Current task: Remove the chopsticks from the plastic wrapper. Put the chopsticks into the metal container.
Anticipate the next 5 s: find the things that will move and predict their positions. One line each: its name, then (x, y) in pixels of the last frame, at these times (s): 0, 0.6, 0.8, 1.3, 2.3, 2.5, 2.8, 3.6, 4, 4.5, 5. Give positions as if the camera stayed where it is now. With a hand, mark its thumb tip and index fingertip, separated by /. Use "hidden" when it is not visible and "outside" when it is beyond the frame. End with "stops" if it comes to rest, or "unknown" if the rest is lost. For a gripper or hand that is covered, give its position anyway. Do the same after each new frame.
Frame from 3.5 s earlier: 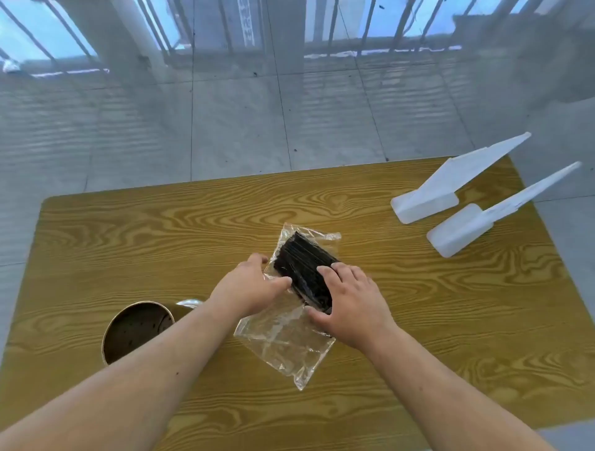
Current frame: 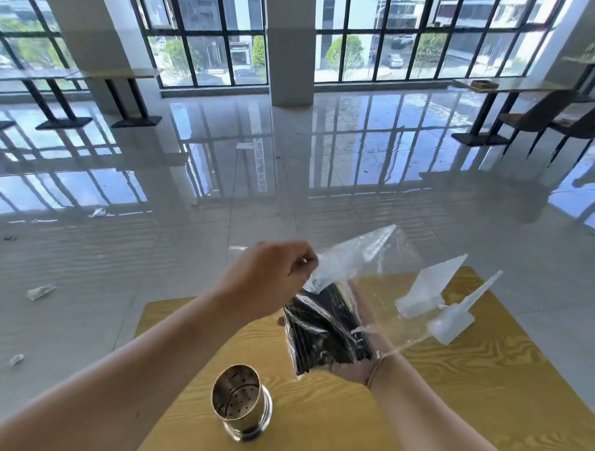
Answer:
clear plastic bag: (358, 293) (320, 272) (313, 265) (295, 258) (269, 255) (269, 256) (268, 242) (261, 241) (260, 249) (264, 278) (262, 317)
bundle of black chopsticks: (325, 327) (322, 310) (322, 296) (313, 298) (305, 292) (302, 293) (294, 279) (289, 273) (294, 287) (307, 315) (310, 352)
left hand: (312, 263)/(313, 264) (228, 188)/(232, 195) (213, 195)/(194, 187) (198, 204)/(213, 228) (195, 242)/(193, 246) (193, 241)/(192, 244) (174, 252)/(181, 251) (152, 252)/(158, 253) (161, 253)/(165, 256) (184, 305)/(184, 309) (180, 366)/(186, 372)
right hand: (342, 297)/(313, 312) (403, 276)/(334, 295) (408, 262)/(336, 274) (343, 268)/(344, 259) (335, 263)/(339, 253) (336, 249)/(335, 253) (347, 244)/(344, 246) (344, 227)/(334, 229) (346, 229)/(336, 232) (341, 253)/(333, 259) (339, 285)/(328, 291)

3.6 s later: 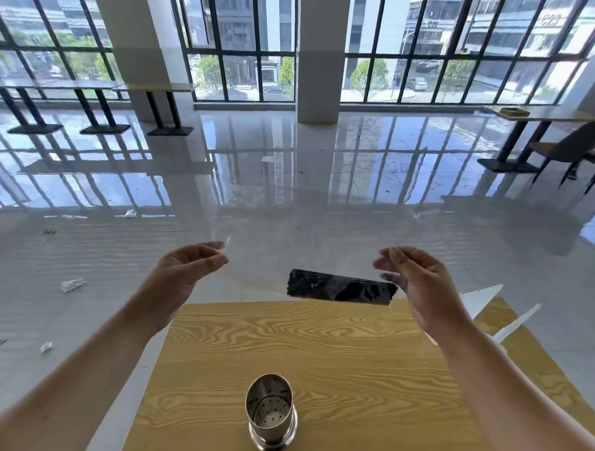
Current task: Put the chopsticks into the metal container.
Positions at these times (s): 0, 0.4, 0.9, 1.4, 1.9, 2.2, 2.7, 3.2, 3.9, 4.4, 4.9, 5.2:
clear plastic bag: (316, 256) (312, 263) (310, 290) (307, 327) (321, 334) (318, 328) (301, 323) (293, 323) (291, 320) (276, 320) (272, 321) (264, 323)
bundle of black chopsticks: (341, 287) (344, 302) (354, 329) (360, 364) (381, 368) (378, 362) (363, 353) (350, 352) (349, 347) (323, 358) (311, 366) (290, 381)
left hand: (224, 257)/(225, 258) (225, 259)/(228, 261) (235, 308)/(233, 312) (232, 365)/(233, 372) (252, 374)/(254, 382) (258, 377)/(259, 385) (251, 380)/(251, 391) (248, 386)/(250, 394) (248, 381)/(249, 386) (232, 385)/(240, 391) (238, 390)/(243, 397) (239, 391)/(244, 399)
right hand: (391, 249)/(382, 250) (392, 250)/(382, 253) (385, 273)/(376, 278) (382, 303)/(372, 308) (396, 304)/(387, 311) (380, 297)/(373, 305) (355, 289)/(349, 297) (337, 287)/(332, 297) (335, 278)/(334, 289) (319, 280)/(318, 291) (311, 279)/(312, 292) (297, 280)/(297, 291)

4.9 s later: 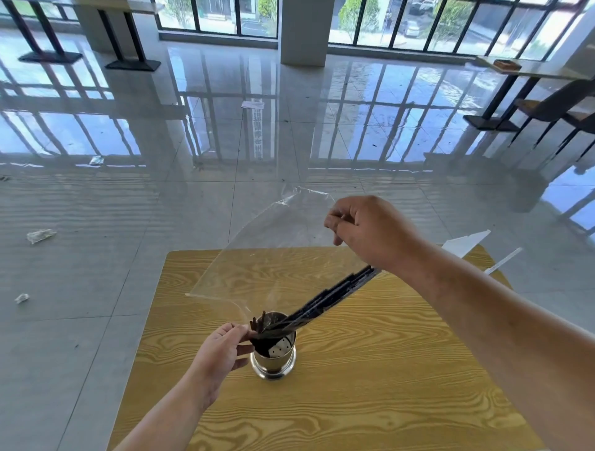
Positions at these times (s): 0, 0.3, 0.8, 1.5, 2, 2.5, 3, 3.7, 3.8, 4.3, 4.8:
clear plastic bag: (282, 262) (274, 264) (268, 259) (269, 247) (267, 261) (260, 266) (268, 256) (274, 243) (274, 239) (274, 233) (278, 229)
bundle of black chopsticks: (316, 306) (295, 320) (284, 326) (276, 333) stops
left hand: (245, 329)/(251, 335) (246, 330)/(251, 337) (248, 328)/(253, 336) (250, 335)/(253, 334) (257, 338)/(257, 337) (256, 339)/(256, 338) (214, 321)/(222, 313) (238, 327)/(244, 318) (245, 326)/(249, 318) (253, 326)/(255, 320) (238, 327)/(243, 321)
right hand: (328, 218)/(330, 230) (315, 218)/(314, 229) (297, 210)/(303, 224) (296, 201)/(301, 216) (288, 223)/(294, 238) (281, 227)/(290, 241) (295, 225)/(302, 240) (287, 203)/(299, 219) (287, 195)/(297, 211) (283, 177)/(292, 194) (296, 180)/(305, 195)

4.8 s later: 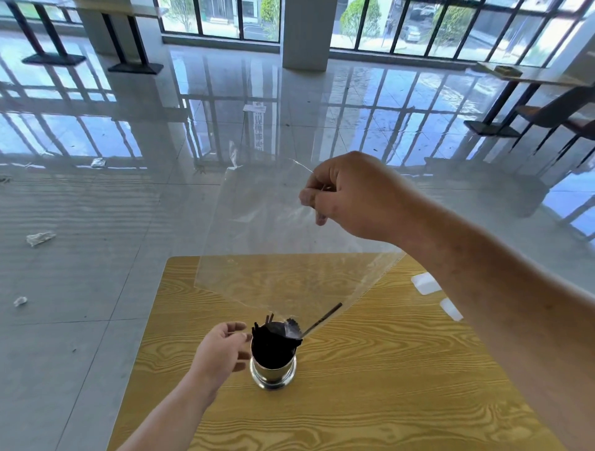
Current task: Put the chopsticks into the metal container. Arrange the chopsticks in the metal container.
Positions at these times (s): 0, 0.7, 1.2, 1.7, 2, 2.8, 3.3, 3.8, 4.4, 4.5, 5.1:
clear plastic bag: (284, 242) (291, 240) (304, 243) (353, 235) (377, 234) (339, 239) (357, 275) (361, 272) (380, 267) (388, 274) (399, 297)
left hand: (241, 336)/(246, 331) (275, 337)/(287, 332) (274, 314)/(273, 316) (284, 284)/(268, 278) (284, 263)/(293, 266) (303, 241)/(299, 224) (320, 244)/(321, 228) (300, 258)/(309, 249) (313, 244)/(324, 246) (320, 240)/(335, 245) (356, 267)/(360, 245)
right hand: (303, 192)/(311, 208) (311, 190)/(318, 204) (336, 185)/(338, 196) (423, 169)/(415, 182) (456, 191)/(447, 199) (399, 254)/(382, 257) (391, 253)/(385, 258) (405, 252)/(389, 252) (429, 257)/(441, 255) (436, 262)/(445, 257) (445, 298)/(439, 297)

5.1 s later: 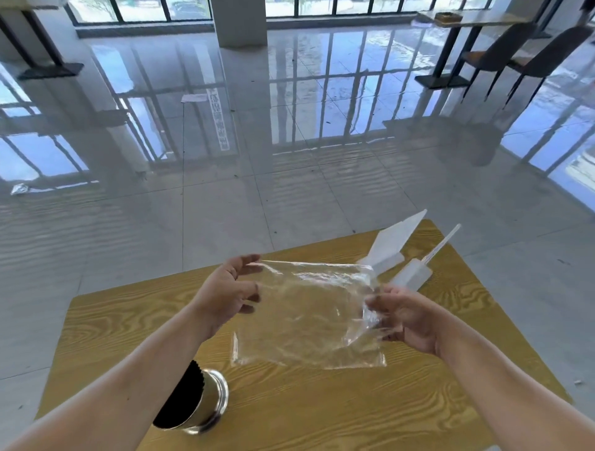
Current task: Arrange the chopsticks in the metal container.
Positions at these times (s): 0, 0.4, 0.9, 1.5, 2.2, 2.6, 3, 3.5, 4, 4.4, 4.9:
clear plastic bag: (309, 314) (314, 335) (303, 343) (310, 352) (302, 356) stops
bundle of black chopsticks: (183, 395) (183, 395) (183, 395) (183, 395) (183, 395) (183, 395) (183, 390) (181, 388) (180, 396) (179, 402) (154, 403)
left hand: (259, 287)/(261, 259) (280, 331)/(263, 290) (303, 345)/(285, 317) (300, 358)/(292, 324) (177, 365)/(161, 331) (173, 411)/(155, 359) (177, 413)/(166, 358) (188, 389)/(185, 364) (182, 386)/(175, 373) (176, 382)/(175, 380) (154, 356)/(147, 357)
right hand: (361, 304)/(360, 301) (359, 325)/(360, 315) (309, 345)/(310, 315) (314, 360)/(311, 332) (203, 398)/(224, 359) (188, 402)/(211, 360) (185, 386)/(196, 367) (184, 378)/(183, 374) (180, 384)/(182, 369) (188, 385)/(186, 380) (186, 370)/(186, 355)

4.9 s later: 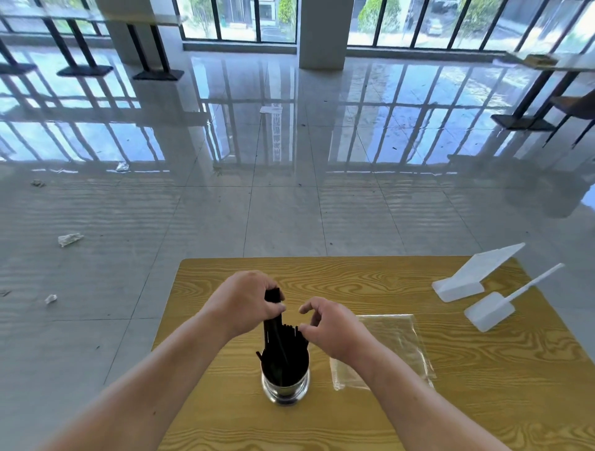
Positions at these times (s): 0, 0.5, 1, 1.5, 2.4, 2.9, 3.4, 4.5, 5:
bundle of black chopsticks: (282, 342) (274, 274) (307, 261) (316, 281) (282, 352) (284, 348) (281, 336) (293, 330) (282, 352)
left hand: (283, 305)/(278, 304) (262, 242)/(259, 241) (265, 252)/(265, 255) (271, 289)/(272, 298) (280, 331)/(277, 324) (282, 310)/(278, 311) (255, 251)/(251, 252) (267, 300)/(266, 299) (275, 343)/(272, 330)
right hand: (300, 325)/(298, 313) (316, 310)/(312, 309) (310, 253)/(290, 261) (312, 265)/(308, 277) (292, 333)/(290, 331) (300, 323)/(298, 326) (295, 306)/(294, 314) (299, 270)/(301, 288) (287, 331)/(289, 334)

